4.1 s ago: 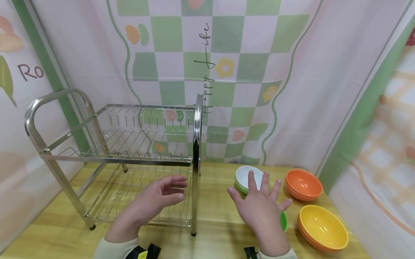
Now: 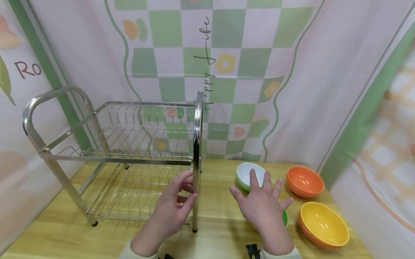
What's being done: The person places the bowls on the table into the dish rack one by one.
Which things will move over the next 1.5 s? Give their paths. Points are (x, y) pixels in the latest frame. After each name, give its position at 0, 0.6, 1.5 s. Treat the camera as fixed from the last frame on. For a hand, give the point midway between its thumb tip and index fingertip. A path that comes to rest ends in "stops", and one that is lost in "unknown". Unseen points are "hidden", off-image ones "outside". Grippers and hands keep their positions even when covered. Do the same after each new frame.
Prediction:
right hand: (250, 177) (254, 175) (327, 176)

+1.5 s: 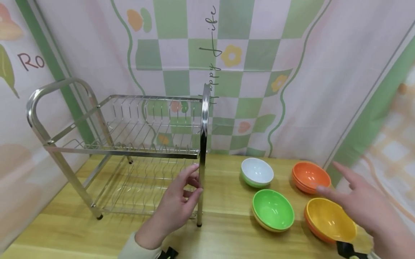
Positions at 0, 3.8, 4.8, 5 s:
yellow plastic bowl: (329, 220) (332, 214) (317, 205) (308, 201)
right hand: (335, 172) (359, 212) (341, 198) (331, 197)

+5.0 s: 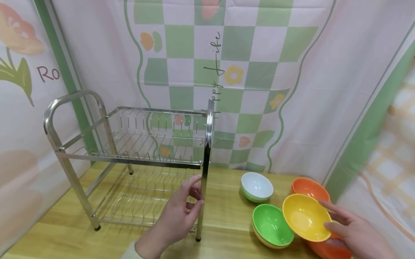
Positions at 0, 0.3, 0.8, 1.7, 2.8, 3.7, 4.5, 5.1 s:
yellow plastic bowl: (307, 217) (291, 215) (272, 221) (261, 222) (255, 227) (248, 227) (237, 233) (210, 240)
left hand: (211, 190) (212, 189) (212, 190) (212, 191) (248, 218) (244, 220) (233, 226) (206, 233)
right hand: (330, 213) (309, 207) (291, 210) (280, 210) (275, 214) (268, 215) (260, 221) (246, 216)

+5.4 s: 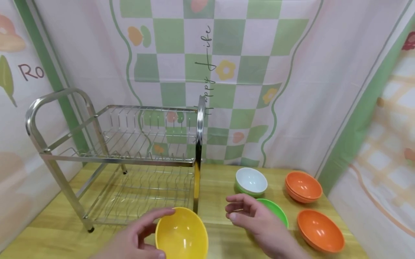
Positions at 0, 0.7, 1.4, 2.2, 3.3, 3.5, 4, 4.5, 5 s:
yellow plastic bowl: (182, 235) (155, 220) (153, 216) (152, 211) (169, 181) (170, 180) (178, 177) (183, 174) (183, 174)
left hand: (179, 228) (161, 210) (159, 208) (158, 204) (180, 181) (183, 179) (190, 173) (193, 173) (194, 172)
right hand: (236, 206) (212, 198) (204, 198) (205, 198) stops

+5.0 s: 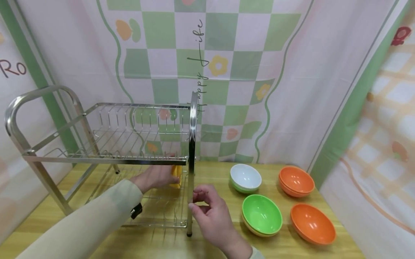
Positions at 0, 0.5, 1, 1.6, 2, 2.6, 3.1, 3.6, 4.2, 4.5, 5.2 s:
yellow plastic bowl: (176, 173) (177, 172) (177, 171) (166, 169) stops
left hand: (188, 170) (188, 174) (191, 169) (186, 169) (188, 181) (194, 184) (197, 183) stops
right hand: (199, 199) (199, 199) (199, 199) (199, 199) (199, 200) (199, 201) (200, 200) (200, 200) (202, 201) (210, 196) (288, 178)

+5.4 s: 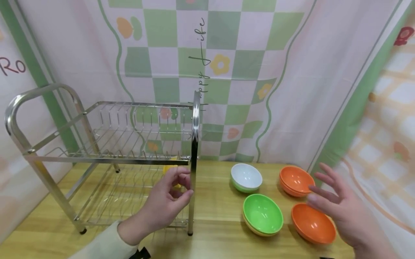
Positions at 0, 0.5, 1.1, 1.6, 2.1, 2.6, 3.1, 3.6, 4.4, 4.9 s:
orange plastic bowl: (313, 224) (313, 224) (313, 224) (313, 224) (313, 225) (313, 226) (312, 225) (313, 227) (316, 223) (313, 216)
right hand: (323, 180) (365, 201) (352, 217) (334, 214) (330, 220) (330, 222) (331, 225) (331, 224) (338, 221) (335, 212)

